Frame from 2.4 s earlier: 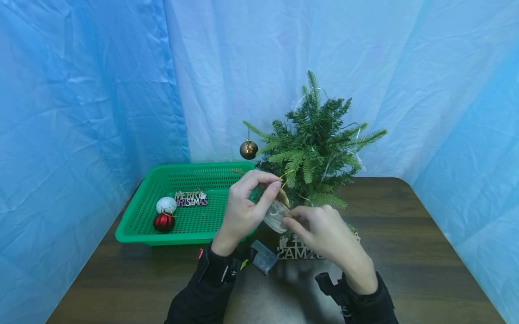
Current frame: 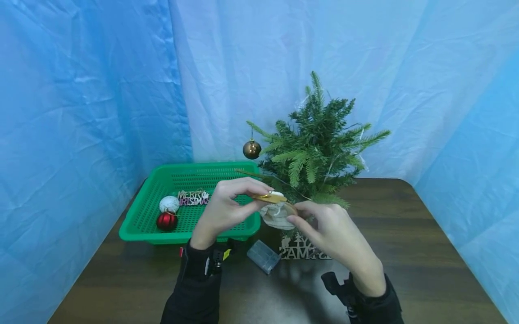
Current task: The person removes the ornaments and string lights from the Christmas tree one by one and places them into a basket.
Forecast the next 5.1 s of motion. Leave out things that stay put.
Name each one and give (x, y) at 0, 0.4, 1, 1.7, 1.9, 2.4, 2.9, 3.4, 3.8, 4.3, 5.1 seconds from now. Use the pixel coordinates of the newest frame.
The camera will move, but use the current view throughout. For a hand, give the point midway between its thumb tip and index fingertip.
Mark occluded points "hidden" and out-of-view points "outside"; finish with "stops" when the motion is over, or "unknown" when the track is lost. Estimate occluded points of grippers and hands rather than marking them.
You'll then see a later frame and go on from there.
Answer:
wooden snowman ornament: (277, 210) (245, 191) (222, 176) (214, 168) (220, 176) (232, 188) (233, 200) (232, 204) (229, 208) stops
left hand: (265, 200) (233, 181) (216, 158) (203, 153) (212, 161) (225, 173) (227, 190) (224, 190) (217, 173) (240, 126) (255, 135)
right hand: (286, 215) (277, 225) (243, 240) (236, 237) (232, 237) (231, 242) (231, 241) (231, 241) (230, 232) (230, 191) (245, 164)

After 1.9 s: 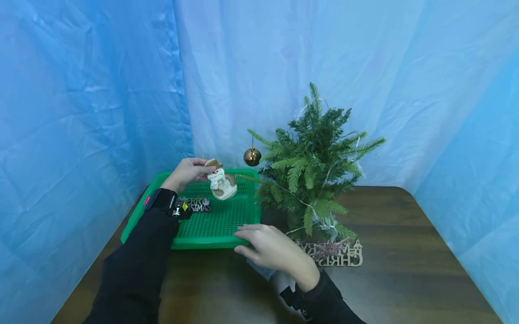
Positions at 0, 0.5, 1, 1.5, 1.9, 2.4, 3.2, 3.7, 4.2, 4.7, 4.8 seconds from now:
wooden snowman ornament: (221, 181) (233, 193) (233, 205) (233, 209) (230, 212) stops
left hand: (213, 167) (226, 179) (228, 196) (225, 196) (218, 179) (241, 133) (256, 142) (251, 143) (250, 139) stops
right hand: (232, 242) (231, 246) (231, 245) (231, 245) (230, 237) (231, 196) (246, 170) (246, 163) stops

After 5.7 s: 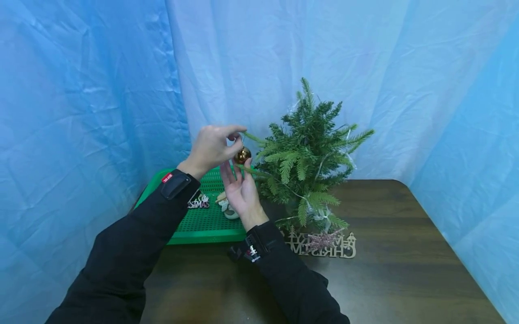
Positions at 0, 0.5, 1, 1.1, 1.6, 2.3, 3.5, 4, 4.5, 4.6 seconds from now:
shiny gold ball ornament: (242, 156) (244, 151) (242, 155) (241, 156) (241, 158) (240, 159) (233, 161) (223, 168) (216, 178) (214, 180)
left hand: (241, 134) (244, 129) (240, 137) (239, 137) (239, 136) (236, 135) (226, 136) (214, 143) (207, 153) (206, 155)
right hand: (243, 158) (244, 155) (242, 157) (243, 157) (242, 159) (242, 160) (240, 166) (229, 169) (220, 177) (219, 179)

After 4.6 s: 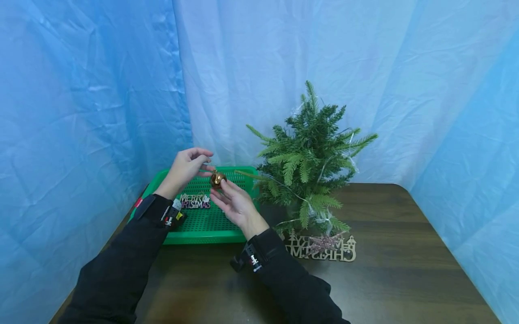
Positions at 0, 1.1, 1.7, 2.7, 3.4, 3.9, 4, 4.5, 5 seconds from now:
shiny gold ball ornament: (217, 180) (203, 202) (189, 213) stops
left hand: (209, 155) (199, 184) (189, 195) (193, 191) (224, 186) (266, 210) (277, 219) (309, 243) (315, 243)
right hand: (222, 179) (210, 235) (209, 235) (212, 235) (266, 247) (324, 222) (330, 220) (330, 219) (325, 220)

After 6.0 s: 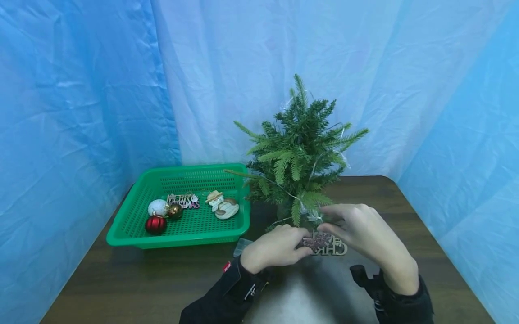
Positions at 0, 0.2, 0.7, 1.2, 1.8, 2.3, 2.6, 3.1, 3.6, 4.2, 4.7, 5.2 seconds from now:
right hand: (315, 221) (314, 223) (314, 222) (315, 222) (318, 225) (319, 227) (319, 224) (319, 221) (325, 223) (329, 222) (332, 220) (327, 214)

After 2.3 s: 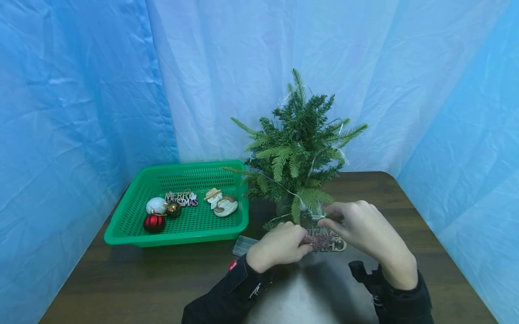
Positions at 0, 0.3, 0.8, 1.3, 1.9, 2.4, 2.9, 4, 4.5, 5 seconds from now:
pink glitter star ornament: (320, 241) (321, 241) (323, 240) (324, 237) (325, 237) (325, 236) (326, 235) (329, 234) stops
left hand: (303, 248) (306, 248) (305, 245) (306, 243) (310, 240) (308, 240) (307, 240) (311, 240) (314, 237) (312, 236)
right hand: (318, 224) (318, 221) (318, 218) (324, 220) (328, 219) (331, 217) (326, 211) (344, 214) (354, 217) (355, 222)

